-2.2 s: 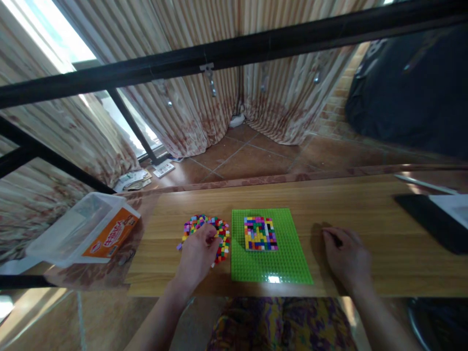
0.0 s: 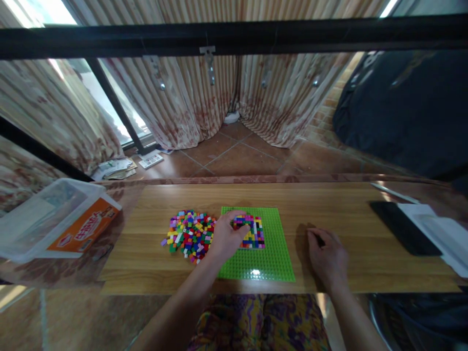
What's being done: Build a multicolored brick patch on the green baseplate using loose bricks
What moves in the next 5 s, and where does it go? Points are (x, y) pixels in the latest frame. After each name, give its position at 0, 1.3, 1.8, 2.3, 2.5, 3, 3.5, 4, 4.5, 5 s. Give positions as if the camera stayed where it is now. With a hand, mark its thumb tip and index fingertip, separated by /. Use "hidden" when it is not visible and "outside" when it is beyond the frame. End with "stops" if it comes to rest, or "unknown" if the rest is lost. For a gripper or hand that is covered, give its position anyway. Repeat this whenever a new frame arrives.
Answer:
small orange brick: hidden hidden hidden hidden hidden (204, 223) (204, 226) (189, 223) (191, 221) (197, 220)
left hand: (245, 226)/(246, 215) (251, 218)/(252, 217) (211, 219)/(214, 212) (206, 217)/(212, 217) (202, 218)/(207, 220) (202, 226)/(203, 222) (204, 226)/(202, 224) (195, 224)/(193, 229) (196, 221)/(194, 224) (200, 223)/(201, 224)

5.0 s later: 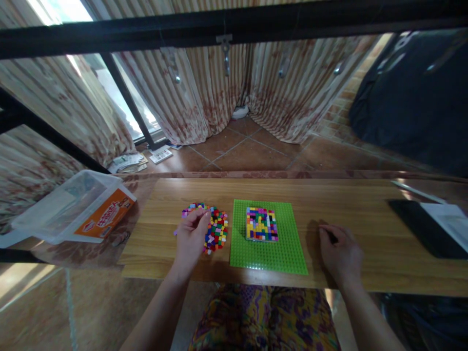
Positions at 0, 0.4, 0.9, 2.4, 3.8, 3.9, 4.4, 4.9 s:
small orange brick: (208, 212) (248, 220) (262, 217) hidden hidden hidden hidden hidden
small magenta brick: hidden hidden hidden hidden hidden hidden (205, 225) (247, 221)
left hand: (211, 215)/(212, 215) (247, 224)/(250, 223) (262, 220)/(265, 220) (259, 221)/(261, 211) (199, 228)/(202, 227) (199, 228)/(202, 228) (204, 225)/(204, 224) (244, 226)/(251, 224)

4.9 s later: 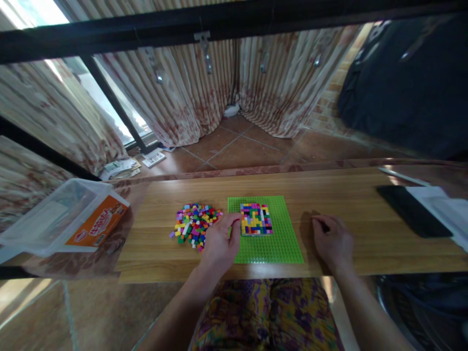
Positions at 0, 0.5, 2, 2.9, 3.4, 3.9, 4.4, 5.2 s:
small magenta brick: (240, 217) (258, 208) hidden (254, 206) stops
small light pink brick: hidden hidden hidden hidden (205, 250) (207, 240) (231, 221) (250, 213)
left hand: (237, 223)/(244, 220) (257, 218)/(262, 213) (257, 211)/(257, 201) (233, 222)/(234, 210) (199, 248)/(202, 242) (204, 243)/(209, 241) (228, 227)/(234, 224) (247, 216)/(252, 215)

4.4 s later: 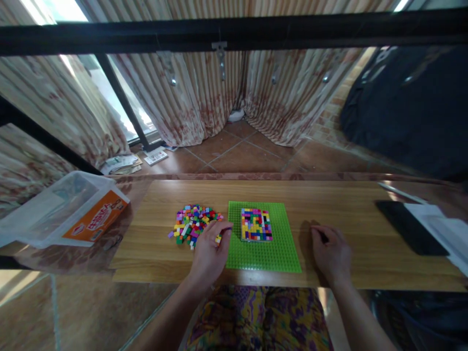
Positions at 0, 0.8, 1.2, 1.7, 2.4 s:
small light pink brick: (232, 225) (251, 218) (250, 219) (249, 219) hidden
left hand: (228, 231)/(234, 228) (248, 221)/(253, 220) (246, 222)/(251, 221) (245, 223)/(249, 219) (244, 222)/(246, 217)

